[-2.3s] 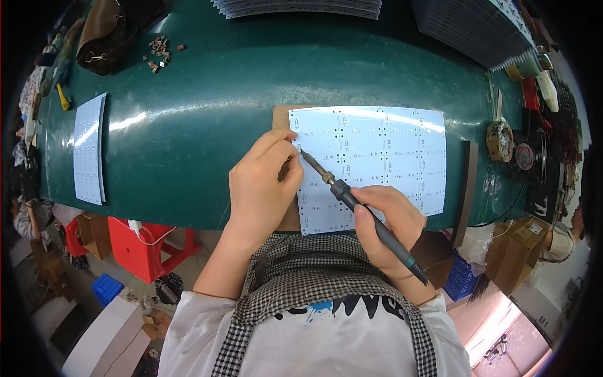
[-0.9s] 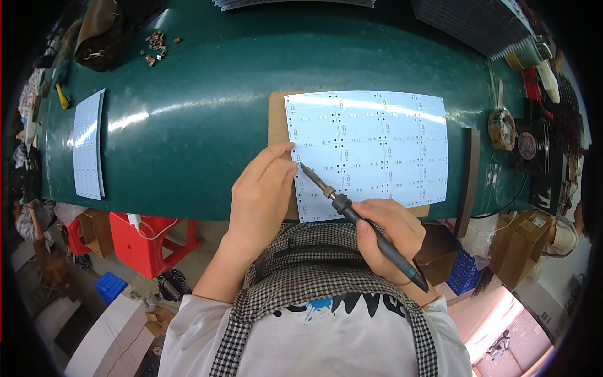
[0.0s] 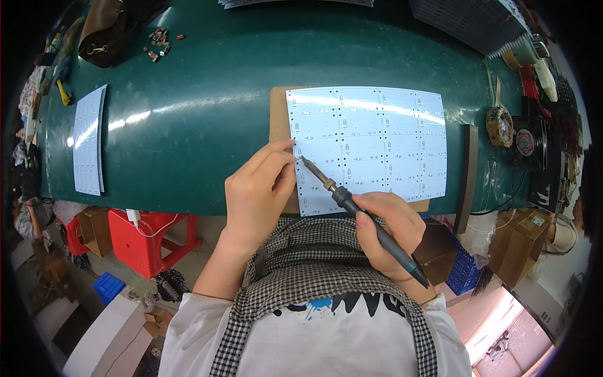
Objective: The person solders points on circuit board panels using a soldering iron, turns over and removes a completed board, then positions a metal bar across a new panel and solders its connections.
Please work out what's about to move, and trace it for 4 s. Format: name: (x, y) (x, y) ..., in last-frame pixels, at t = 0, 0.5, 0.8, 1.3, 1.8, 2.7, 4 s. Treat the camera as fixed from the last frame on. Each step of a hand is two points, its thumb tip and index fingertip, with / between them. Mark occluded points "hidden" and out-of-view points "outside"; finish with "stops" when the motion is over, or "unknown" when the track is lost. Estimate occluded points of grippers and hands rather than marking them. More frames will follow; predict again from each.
soldering iron: (351, 206) (354, 222) (351, 222) (359, 235) (353, 244) (518, 187) (475, 175)
pale blue circuit board panel: (369, 147) (368, 144) (369, 145) (368, 146) (367, 144) (357, 142) (344, 185)
thin solder wire: (297, 158) (299, 178) (299, 177) (301, 201) (300, 200) (221, 185) hidden
left hand: (288, 167)/(287, 163) (292, 186)/(289, 182) (294, 183)/(291, 181) (296, 203)/(294, 198) (295, 208)/(293, 205) (229, 177)/(227, 174) (249, 181)/(240, 170)
right hand: (358, 213)/(359, 196) (363, 229)/(365, 214) (358, 230)/(361, 215) (368, 245)/(370, 230) (361, 252)/(363, 238) (509, 191)/(516, 183) (434, 187)/(449, 180)

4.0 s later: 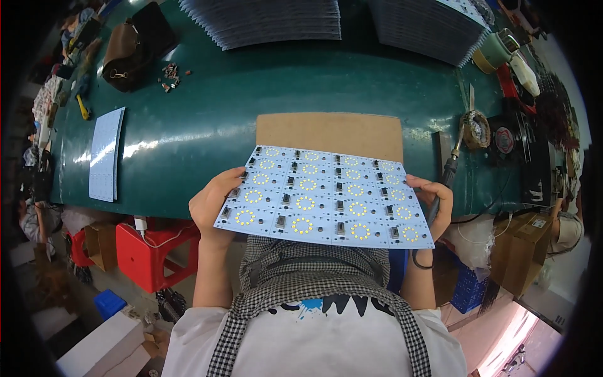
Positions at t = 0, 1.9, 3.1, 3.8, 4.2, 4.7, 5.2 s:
soldering iron: (449, 175) (467, 197) (444, 203) (438, 189) (434, 180) (432, 180) (446, 205)
pale blue circuit board panel: (325, 195) (308, 213) (281, 215) (172, 171) (100, 150) (112, 145) (110, 148)
left hand: (243, 190)/(236, 180) (230, 184)/(230, 166) (214, 168)/(222, 153) (129, 223)/(126, 201) (90, 189)/(89, 192) (99, 178)/(99, 182) (100, 192)/(101, 195)
right hand: (410, 192)/(424, 184) (404, 222)/(443, 209) (368, 241)/(415, 224) (422, 185)/(428, 167) (423, 185)/(426, 172) (419, 186)/(422, 174) (444, 204)/(437, 193)

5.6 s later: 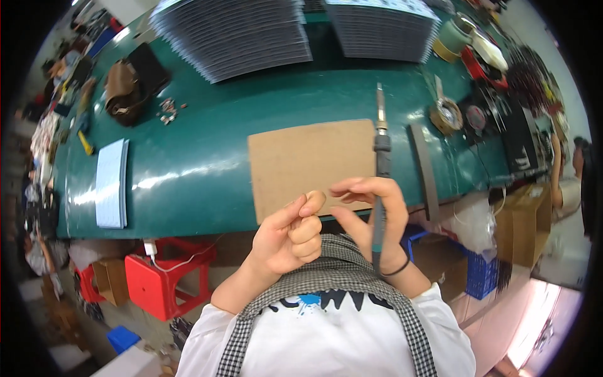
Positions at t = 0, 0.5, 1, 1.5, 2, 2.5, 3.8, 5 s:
soldering iron: (382, 165) (393, 175) (384, 175) (375, 178) (385, 174) (395, 171) (404, 196) (580, 213)
cardboard and white foam pad: (313, 168) (313, 168) (313, 168) (313, 168) (313, 168) (313, 168) (324, 173) (430, 54)
thin solder wire: (309, 197) (343, 204) (340, 200) (340, 209) (338, 204) (343, 213) hidden hidden
left hand: (294, 191)/(295, 213) (323, 196)/(332, 205) (321, 194)/(332, 202) (322, 195)/(331, 205) (316, 195)/(323, 203) (336, 216)/(350, 215) (283, 227)/(271, 202) (206, 117)/(223, 78)
right hand: (332, 211)/(349, 185) (348, 207)/(365, 192) (348, 203)/(361, 189) (350, 215)/(357, 205) (348, 209)/(362, 191) (359, 200)/(368, 184) (367, 223)/(385, 201) (554, 191)/(571, 199)

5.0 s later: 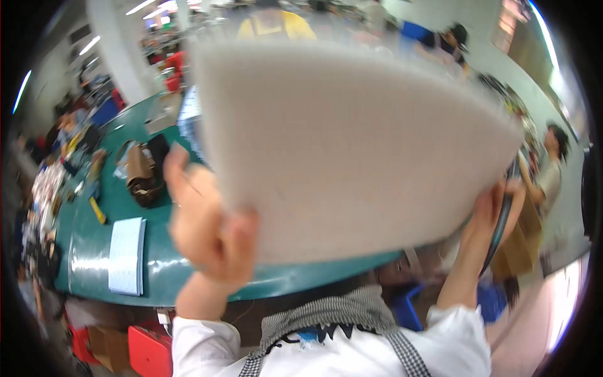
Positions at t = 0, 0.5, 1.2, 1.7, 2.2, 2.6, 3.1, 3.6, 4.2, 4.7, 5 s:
soldering iron: (512, 184) (537, 153) (423, 250) (446, 141) (317, 33) (290, 58) (285, 60) (290, 63) (326, 27) (420, 125) (466, 211)
cardboard and white foam pad: (349, 151) (375, 79) (157, 166) (149, 124) (227, 59) (228, 82) (227, 83) (227, 85) (229, 47) (439, 88) (359, 213)
thin solder wire: hidden hidden hidden hidden hidden hidden hidden hidden (163, 149) (223, 224) (232, 249)
right hand: (476, 187)/(501, 181) (523, 74)/(522, 59) (410, 256)/(415, 253) (427, 160)/(436, 150) (291, 36)/(294, 29) (274, 66)/(283, 56) (271, 69)/(281, 58) (274, 66)/(286, 63) (287, 24)/(296, 23) unknown

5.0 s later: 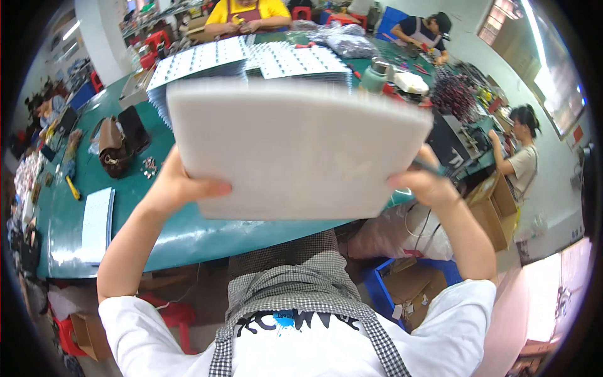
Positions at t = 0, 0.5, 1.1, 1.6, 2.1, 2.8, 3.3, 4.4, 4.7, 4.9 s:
soldering iron: (426, 167) (328, 184) (326, 185) (365, 171) (308, 172) (316, 175) (317, 184) (342, 184) (342, 197) (347, 209)
cardboard and white foam pad: (297, 151) (292, 238) stops
dark metal bar: (353, 168) (353, 168) (353, 168) (353, 165) (297, 192) stops
thin solder wire: (180, 189) (198, 218) (224, 229) (225, 213) (230, 211) (226, 213) (224, 215) (229, 225) (310, 236) (298, 250)
left hand: (225, 188)/(223, 141) (241, 215)/(256, 210) (261, 233)/(272, 212) (261, 224)/(272, 210) (264, 222)/(276, 210) (262, 225)/(272, 212) (263, 225)/(272, 208) (274, 232)/(279, 217) (298, 260)/(303, 248) (258, 275)/(265, 259)
right hand: (393, 183)/(384, 156) (333, 198)/(328, 196) (336, 200)/(328, 196) (355, 176)/(362, 171) (293, 194)/(303, 190) (300, 196)/(310, 192) (296, 211)/(309, 200) (313, 212)/(322, 202) (314, 238)/(326, 221) (327, 242)/(335, 232)

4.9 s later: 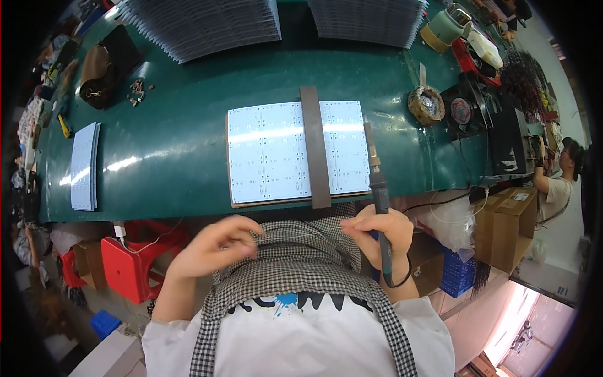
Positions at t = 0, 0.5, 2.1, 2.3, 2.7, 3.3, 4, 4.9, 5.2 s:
soldering iron: (380, 193) (376, 186) (455, 142) (434, 148) (453, 140) (460, 136) (426, 149) (397, 140) (395, 145)
thin solder wire: (301, 229) (326, 218) (237, 155) (237, 151) (231, 149) (225, 148) (269, 138) (350, 112) (351, 115)
left hand: (246, 248)/(258, 228) (298, 220)/(307, 215) (226, 160)/(225, 157) (222, 155)/(222, 154) (217, 154)/(218, 153) (213, 151)/(213, 150) (344, 120)/(341, 118) stops
right hand: (341, 227)/(356, 222) (352, 217)/(365, 199) (447, 143)/(457, 133) (432, 146)/(437, 135) (449, 127)/(448, 122) (454, 126)/(454, 121) (437, 147)/(432, 137) (404, 132)/(394, 130) (397, 139)/(393, 132)

